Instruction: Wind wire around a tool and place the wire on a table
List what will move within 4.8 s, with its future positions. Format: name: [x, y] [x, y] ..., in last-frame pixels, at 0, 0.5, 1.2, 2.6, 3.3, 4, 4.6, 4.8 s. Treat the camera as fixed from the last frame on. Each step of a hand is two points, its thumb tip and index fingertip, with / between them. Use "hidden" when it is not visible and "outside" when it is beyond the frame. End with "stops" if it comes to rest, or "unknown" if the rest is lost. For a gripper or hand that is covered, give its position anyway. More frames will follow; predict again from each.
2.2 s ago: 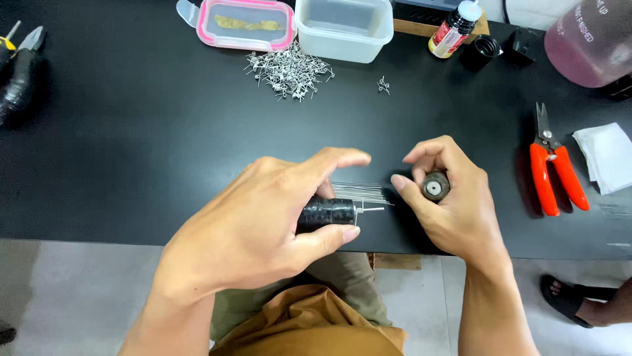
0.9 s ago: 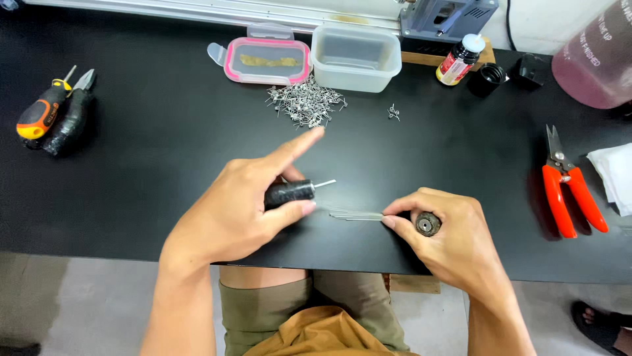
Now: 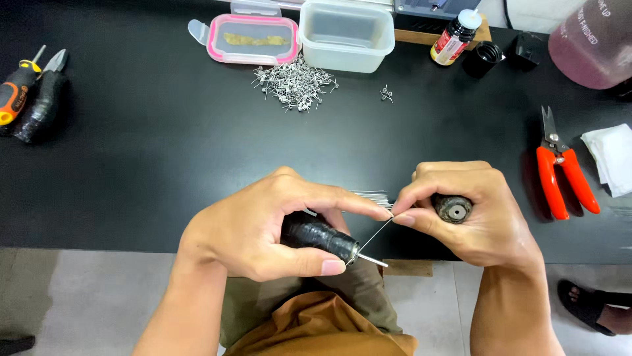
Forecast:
black taped tool with metal pin: [321, 237] [323, 240] [329, 217] [365, 225] [352, 216] [350, 220] [333, 218] [331, 214]
gray cylindrical winding handle: [453, 209] [449, 208] [418, 222] [406, 216] [394, 206] [396, 210] [443, 185] [450, 190]
thin silver wire: [373, 238] [370, 241] [373, 191] [379, 221] [367, 213] [369, 221] [364, 212] [360, 209]
left hand: [341, 267]/[384, 217] [345, 274]/[378, 235] [365, 251]/[374, 201] [372, 243]/[410, 190] [354, 234]/[381, 179] [361, 239]/[373, 163] [357, 244]/[368, 173] [355, 232]/[365, 171]
right hand: [392, 213]/[399, 217] [390, 212]/[395, 218] [410, 241]/[430, 204] [444, 178]/[408, 241] [423, 168]/[409, 232] [387, 231]/[379, 203] [425, 203]/[450, 170] [410, 181]/[430, 165]

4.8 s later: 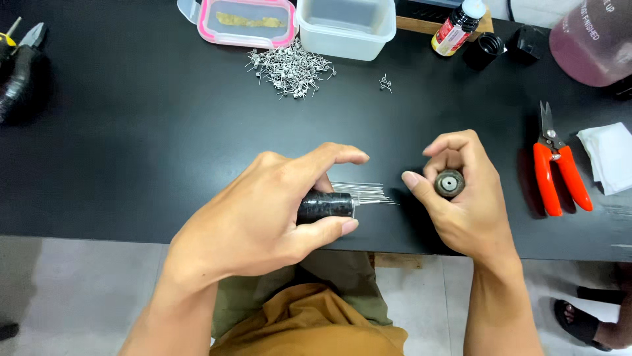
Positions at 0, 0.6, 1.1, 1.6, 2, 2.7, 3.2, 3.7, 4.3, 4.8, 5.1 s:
black taped tool with metal pin: [326, 206] [291, 177] [234, 147] [235, 172] [347, 258] [352, 236] [241, 184] [263, 183] [313, 228] stops
gray cylindrical winding handle: [448, 183] [443, 189] [420, 203] [407, 198] [422, 236] [403, 224] [409, 195] [428, 192] [458, 196] [453, 196] [452, 197]
bundle of straight wires: [359, 193] [359, 193] [359, 193] [359, 193] [359, 193] [359, 177] [355, 186] stops
thin silver wire: [357, 201] [321, 175] hidden hidden hidden hidden hidden hidden hidden hidden hidden
thin silver wire: hidden hidden hidden hidden hidden hidden hidden [347, 179] [368, 233] stops
left hand: [351, 225]/[363, 161] [313, 194]/[320, 174] [255, 156]/[240, 79] [263, 174]/[254, 173] [377, 268]/[377, 260] [385, 246]/[386, 233] [274, 185]/[280, 170] [296, 198]/[298, 168] [335, 262]/[378, 220] [338, 271]/[375, 234] [338, 271]/[374, 235]
right hand: [408, 173]/[429, 157] [404, 178]/[411, 177] [371, 211]/[378, 182] [367, 191]/[372, 186] [402, 229]/[421, 147] [367, 218]/[387, 136] [360, 205]/[367, 173] [379, 183]/[379, 186] [389, 203]/[393, 208] stops

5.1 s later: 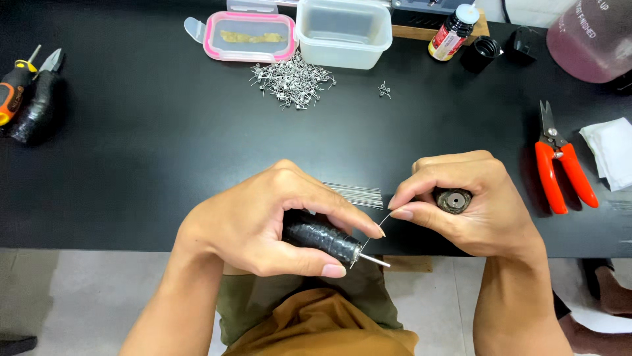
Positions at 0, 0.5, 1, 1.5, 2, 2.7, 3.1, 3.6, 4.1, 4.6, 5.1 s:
black taped tool with metal pin: [323, 236] [325, 226] [327, 204] [328, 207] [358, 220] [355, 208] [352, 209] [350, 218] [334, 216] [319, 200] [256, 139]
gray cylindrical winding handle: [452, 200] [426, 193] [415, 207] [395, 209] [400, 212] [395, 199] [395, 196] [395, 210] [431, 197] [429, 195] [420, 202]
thin silver wire: [370, 237] [371, 215] [369, 178] [361, 184] [387, 242] [368, 208] [368, 217] [369, 219] [365, 211] [349, 198] hidden
left hand: [344, 274]/[378, 238] [348, 254]/[372, 224] [364, 227]/[371, 186] [362, 229]/[366, 194] [369, 233]/[383, 206] [363, 223]/[374, 193] [360, 227]/[349, 213] [360, 232]/[363, 217] [360, 246]/[367, 149] [345, 216]/[349, 197] [267, 149]/[272, 72]
right hand: [390, 207]/[397, 212] [407, 210]/[407, 172] [394, 232]/[429, 200] [394, 234]/[419, 203] [434, 191]/[392, 172] [434, 173]/[382, 184] [402, 208]/[383, 157] [390, 223]/[382, 200] [419, 220]/[439, 181] [395, 185]/[398, 186] [369, 212]/[380, 179]

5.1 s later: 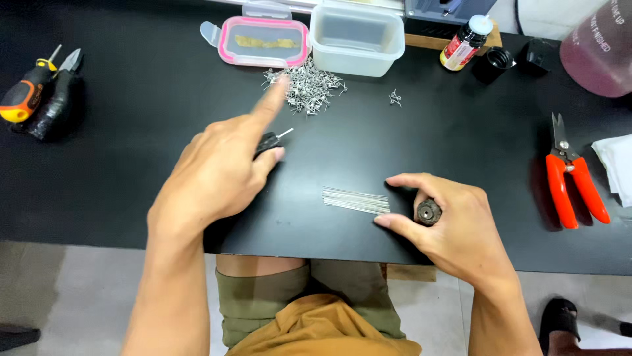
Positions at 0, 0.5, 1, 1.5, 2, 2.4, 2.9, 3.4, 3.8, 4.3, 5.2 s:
black taped tool with metal pin: [267, 143] [283, 185] [286, 189] [298, 222] [320, 249] [322, 254] [323, 257] [324, 226] [330, 217] [335, 219] [361, 226]
gray cylindrical winding handle: [428, 212] [432, 209] [434, 206] [477, 207] [448, 217] [445, 219] [443, 220] [410, 206] [419, 221] [399, 220] [402, 219]
thin silver wire: hidden hidden [359, 192] [387, 218] [370, 254] [370, 255] [370, 257] [370, 205] [368, 193] [367, 205] [378, 225]
left hand: [277, 154]/[285, 79] [309, 204]/[323, 138] [312, 211]/[327, 154] [321, 246]/[353, 204] [341, 281]/[382, 234] [344, 290]/[375, 256] [343, 290]/[374, 260] [356, 255]/[374, 216] [362, 241]/[372, 203] [366, 244]/[372, 204] [365, 243]/[402, 160]
right hand: [377, 219]/[388, 187] [390, 200]/[391, 206] [389, 199]/[389, 204] [415, 205]/[423, 214] [390, 228]/[394, 231] [387, 230]/[393, 232] [386, 230]/[393, 234] [423, 204]/[419, 188] [402, 243]/[431, 219] [397, 244]/[424, 214] [425, 203]/[417, 249]

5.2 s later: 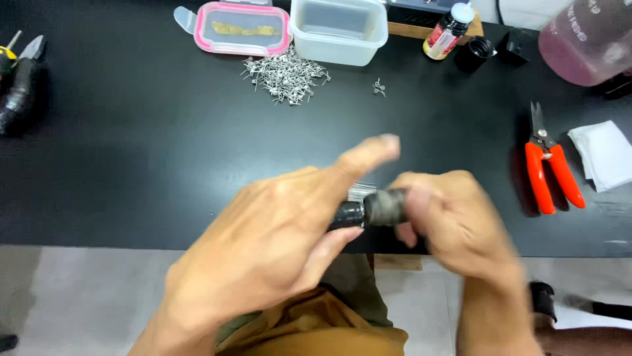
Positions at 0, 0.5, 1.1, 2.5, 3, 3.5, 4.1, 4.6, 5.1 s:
black taped tool with metal pin: [346, 215] [343, 210] [338, 212] [299, 195] [261, 165] [276, 193] [311, 245] [314, 235] [324, 209]
gray cylindrical winding handle: [387, 207] [385, 199] [381, 202] [420, 190] [410, 200] [465, 185] [436, 208] [416, 195] [419, 211]
thin silver wire: [363, 214] [357, 208] [356, 209] [333, 195] hidden hidden hidden hidden hidden
thin silver wire: hidden hidden hidden hidden hidden [380, 178] [360, 249] [361, 222] [368, 177]
left hand: [350, 232]/[386, 146] [350, 227]/[354, 202] [346, 232]/[360, 150] [319, 210]/[325, 191] [279, 181]/[284, 93] [303, 213]/[327, 169] [331, 276]/[374, 232] [343, 264]/[364, 227] [365, 235]/[370, 192]
right hand: [410, 189]/[403, 237] [422, 175]/[372, 178] [381, 208]/[368, 200] [386, 179]/[389, 181] [367, 197]/[370, 192] [408, 177]/[411, 183] [381, 221]/[383, 224] [407, 208]/[397, 168] [402, 234]/[432, 203]

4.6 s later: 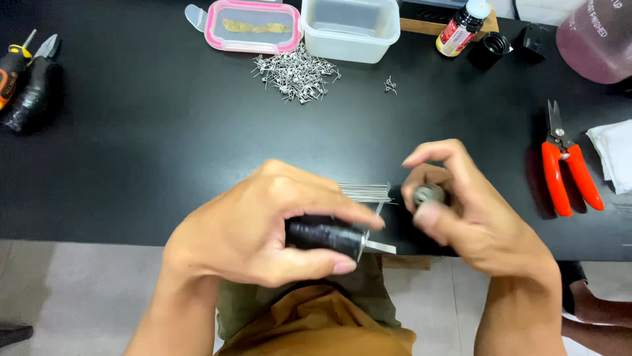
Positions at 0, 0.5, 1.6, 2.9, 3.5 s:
black taped tool with metal pin: [325, 236] [336, 211] [365, 227] [359, 213] [348, 219]
gray cylindrical winding handle: [429, 197] [432, 214] [412, 218] [400, 204] [401, 213]
thin silver wire: [373, 224] [381, 179] [398, 251] [371, 207] [371, 217]
left hand: [355, 267]/[375, 230] [378, 238]/[383, 194] [375, 239]/[390, 209] [357, 230]/[374, 199] [357, 243]/[378, 152]
right hand: [418, 210]/[408, 169] [414, 237]/[446, 206] [411, 262]/[424, 177] [431, 165]/[408, 232] [398, 235]/[403, 208]

